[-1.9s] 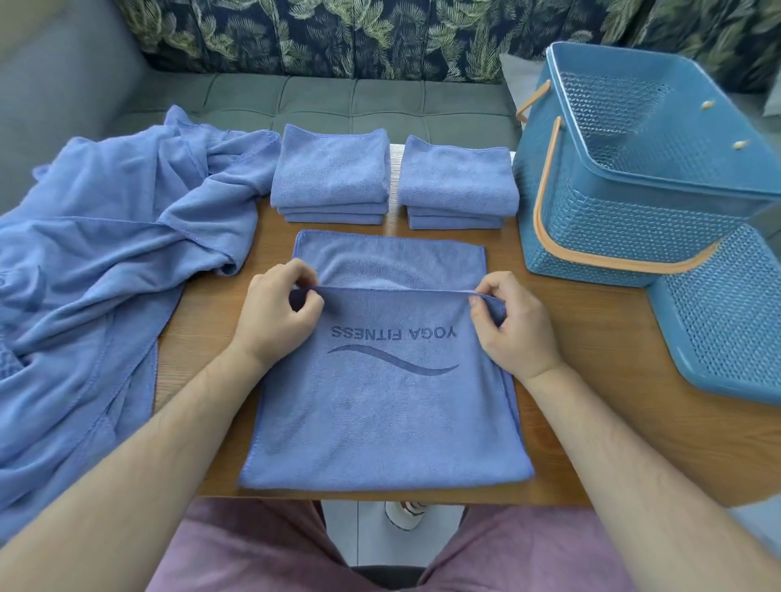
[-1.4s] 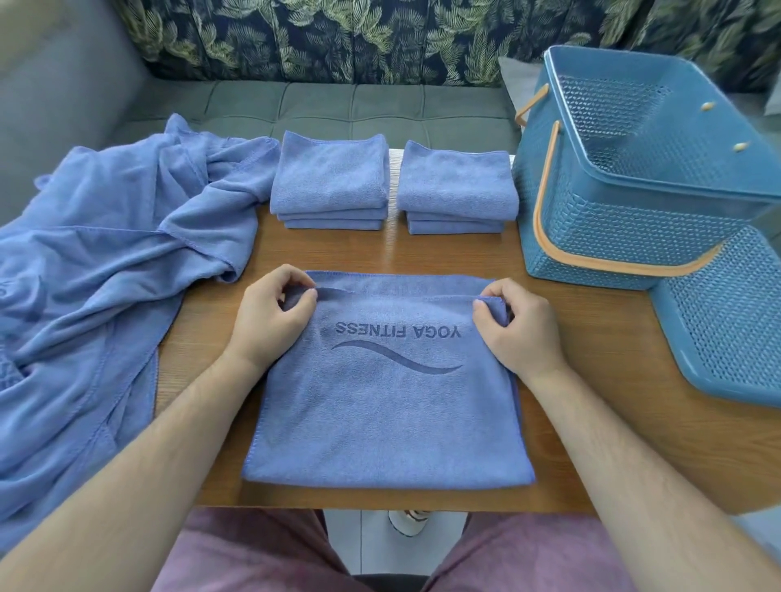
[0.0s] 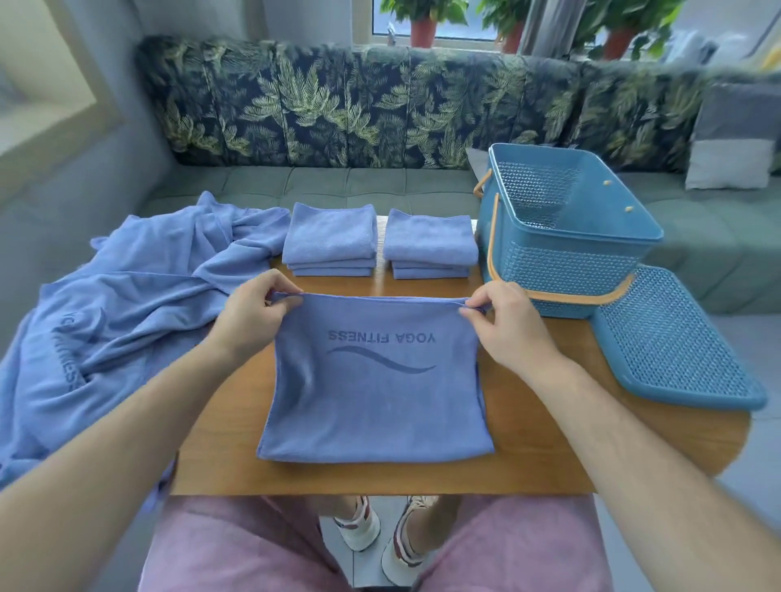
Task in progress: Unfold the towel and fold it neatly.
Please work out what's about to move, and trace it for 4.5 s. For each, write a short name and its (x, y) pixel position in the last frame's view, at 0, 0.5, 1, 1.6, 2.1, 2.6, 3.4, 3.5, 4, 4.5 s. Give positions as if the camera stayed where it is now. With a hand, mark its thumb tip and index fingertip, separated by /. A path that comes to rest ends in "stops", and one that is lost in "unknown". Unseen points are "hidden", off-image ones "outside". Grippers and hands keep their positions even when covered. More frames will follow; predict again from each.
blue Yoga Fitness towel: (378, 376) (370, 309) (374, 317) (379, 283) (379, 386) (381, 352) (379, 350) (379, 348) (379, 359) (385, 364)
left hand: (297, 299)/(298, 297) (246, 211)/(248, 202) (224, 151)/(193, 147) (269, 275)/(253, 271) (289, 369)/(280, 371) (307, 313)/(300, 314) (366, 345)/(371, 321) (362, 346)/(369, 320) (364, 364)/(341, 358) (369, 436)/(380, 401)
right hand: (468, 313)/(473, 313) (500, 217)/(514, 209) (551, 171)/(560, 161) (498, 277)/(492, 271) (482, 373)/(482, 373) (457, 316)/(461, 323) (387, 356)/(396, 333) (386, 355)/(392, 330) (417, 362)/(404, 340) (413, 432)/(406, 402)

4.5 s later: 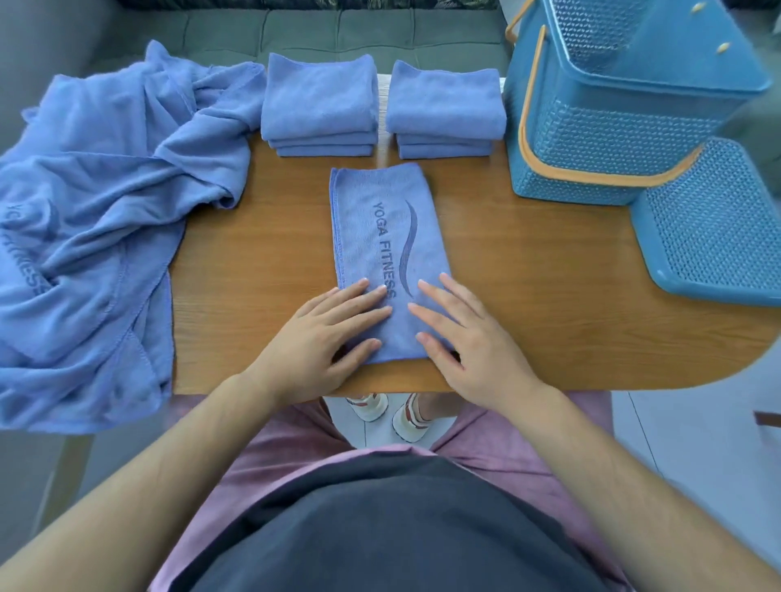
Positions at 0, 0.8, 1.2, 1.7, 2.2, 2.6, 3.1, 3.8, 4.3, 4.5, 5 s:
blue Yoga Fitness towel: (390, 262) (387, 315) (386, 266) (387, 261) (385, 250) (323, 68) (314, 87) stops
blue Yoga Fitness towel: (110, 199) (110, 199) (110, 199) (110, 199) (110, 199) (110, 199) (110, 199) (110, 199) (196, 266) (215, 281) (321, 300)
left hand: (374, 338)/(386, 301) (350, 359)/(343, 315) (347, 237)/(358, 232) (382, 267)/(380, 232) (348, 255)/(354, 230) (277, 70)/(280, 34) (303, 64)/(303, 57) (211, 157)/(197, 138) (257, 227)/(253, 245) (263, 237)/(263, 243) (362, 258)/(342, 250)
right hand: (422, 334)/(414, 302) (444, 353)/(456, 317) (435, 250)/(417, 247) (399, 262)/(409, 227) (418, 253)/(418, 215) (370, 67)/(368, 21) (322, 61)/(326, 36) (210, 117)/(218, 111) (252, 202)/(267, 196) (308, 217)/(308, 218) (463, 185)/(484, 171)

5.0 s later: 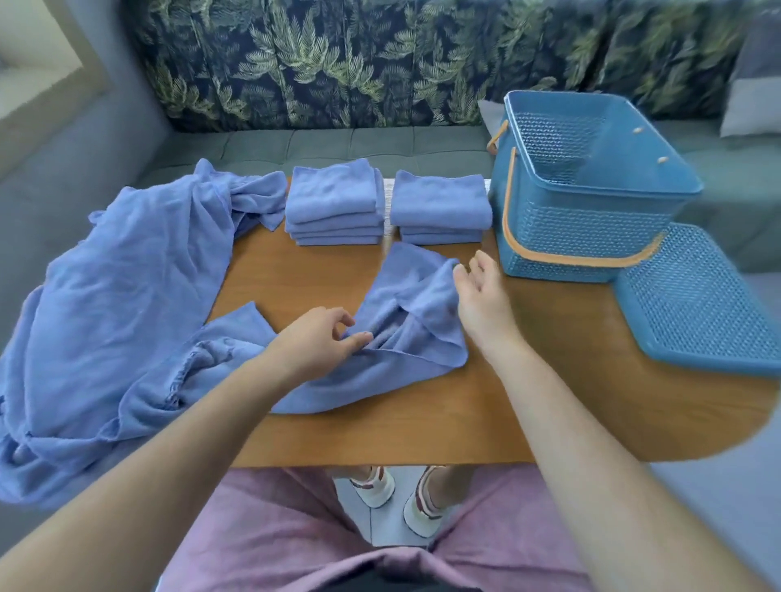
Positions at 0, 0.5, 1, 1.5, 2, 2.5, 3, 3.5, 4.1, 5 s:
blue Yoga Fitness towel: (330, 372) (343, 364) (339, 269) (354, 208) (363, 181) (390, 257) (368, 157) (377, 302) (379, 323) (382, 368)
left hand: (369, 333)/(350, 326) (355, 308)/(341, 315) (291, 189)/(282, 200) (199, 32)/(196, 59) outside (252, 141)/(252, 114) (228, 101)/(230, 102) (293, 329)/(289, 332) (337, 341)/(333, 334) (334, 311)/(325, 298)
right hand: (456, 269)/(475, 256) (449, 336)/(451, 343) (488, 248)/(469, 237) (485, 114)/(474, 81) (544, 11)/(522, 13) (491, 144)/(481, 109) (502, 115)/(487, 115) (462, 344)/(453, 340) (432, 337)/(436, 341) (447, 308)/(450, 297)

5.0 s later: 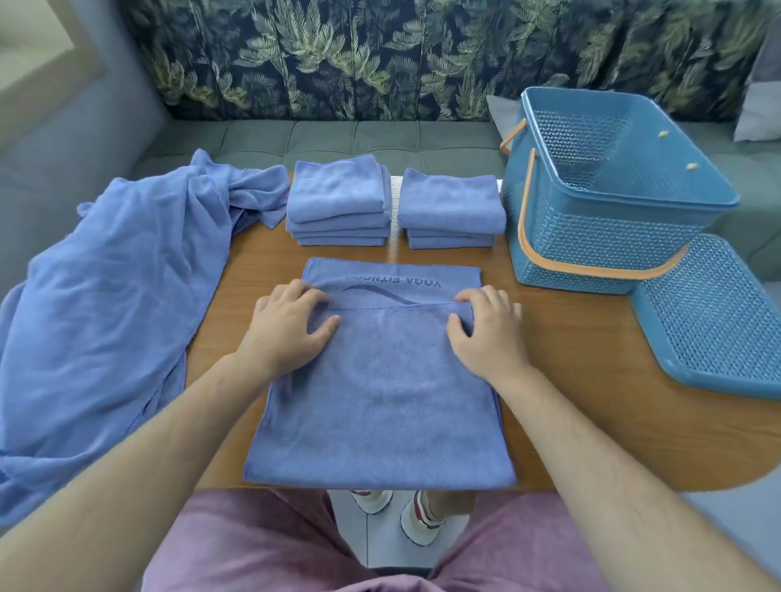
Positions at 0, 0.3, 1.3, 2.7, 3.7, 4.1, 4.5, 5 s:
blue Yoga Fitness towel: (384, 376) (389, 376) (391, 373) (392, 366) (376, 317) (383, 377) (379, 346) (379, 343)
left hand: (337, 317)/(328, 303) (307, 308)/(310, 309) (314, 292)/(314, 289) (300, 277)/(301, 283) (235, 291)/(238, 300) (267, 344)/(265, 358) (280, 293)/(282, 301) (288, 302)/(286, 306)
right hand: (457, 316)/(460, 305) (471, 297)/(474, 295) (476, 286)/(480, 289) (481, 287)/(478, 277) (529, 329)/(516, 323) (505, 352)/(495, 351) (472, 299)/(466, 296) (461, 299)/(472, 287)

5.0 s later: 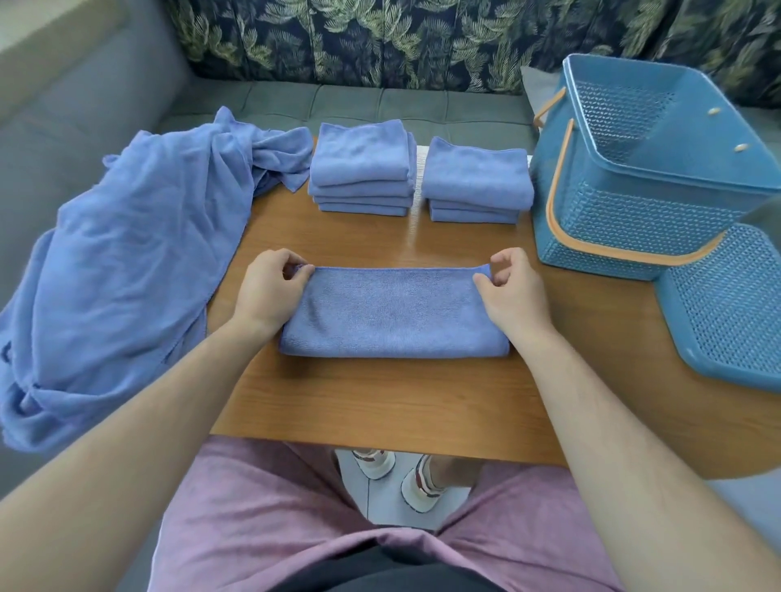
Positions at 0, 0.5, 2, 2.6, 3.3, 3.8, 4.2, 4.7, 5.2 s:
blue Yoga Fitness towel: (395, 312) (393, 312) (408, 317) (408, 332) (409, 362) (407, 320) (406, 317) (414, 326) (438, 240)
left hand: (308, 266)/(305, 270) (389, 309)/(390, 279) (401, 334)/(404, 297) (379, 455)/(394, 387) (361, 355)/(371, 342) (381, 314)/(379, 291) (392, 324)/(402, 291) (392, 336)/(386, 307) (410, 262)/(416, 215)
right hand: (481, 274)/(493, 263) (399, 302)/(399, 278) (416, 335)/(417, 297) (419, 463)/(412, 388) (470, 369)/(457, 373) (436, 312)/(435, 282) (416, 326)/(412, 290) (433, 339)/(441, 313) (471, 271)/(470, 223)

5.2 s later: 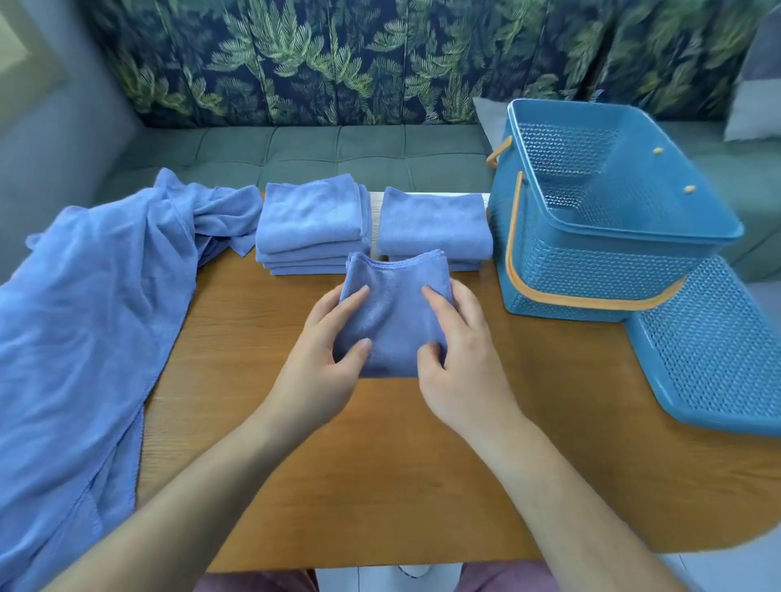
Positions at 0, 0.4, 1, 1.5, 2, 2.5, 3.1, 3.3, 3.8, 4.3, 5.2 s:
blue Yoga Fitness towel: (393, 315) (430, 190) (428, 207) (431, 208) (431, 208) (431, 208) (431, 208) (431, 208) (431, 208) (431, 208) hidden
blue towel: (79, 330) (79, 330) (79, 330) (79, 330) (120, 332) (126, 333) (204, 352) (250, 349) (357, 370) (361, 375) (368, 209)
left hand: (365, 341)/(366, 289) (411, 209)/(408, 187) (427, 225)/(426, 207) (229, 285)/(231, 259) (78, 343)/(92, 338) (144, 367)/(142, 379) (218, 345)/(187, 364) (229, 369)/(231, 367) (314, 315)/(293, 319) (277, 359)/(312, 363) outside
right hand: (432, 344)/(426, 291) (463, 217)/(466, 178) (434, 235)/(438, 210) (250, 295)/(254, 266) (158, 344)/(156, 311) (172, 308)/(196, 315) (263, 356)/(264, 344) (311, 350)/(326, 326) (491, 355)/(501, 334) (478, 434)/(452, 423) (629, 104)/outside

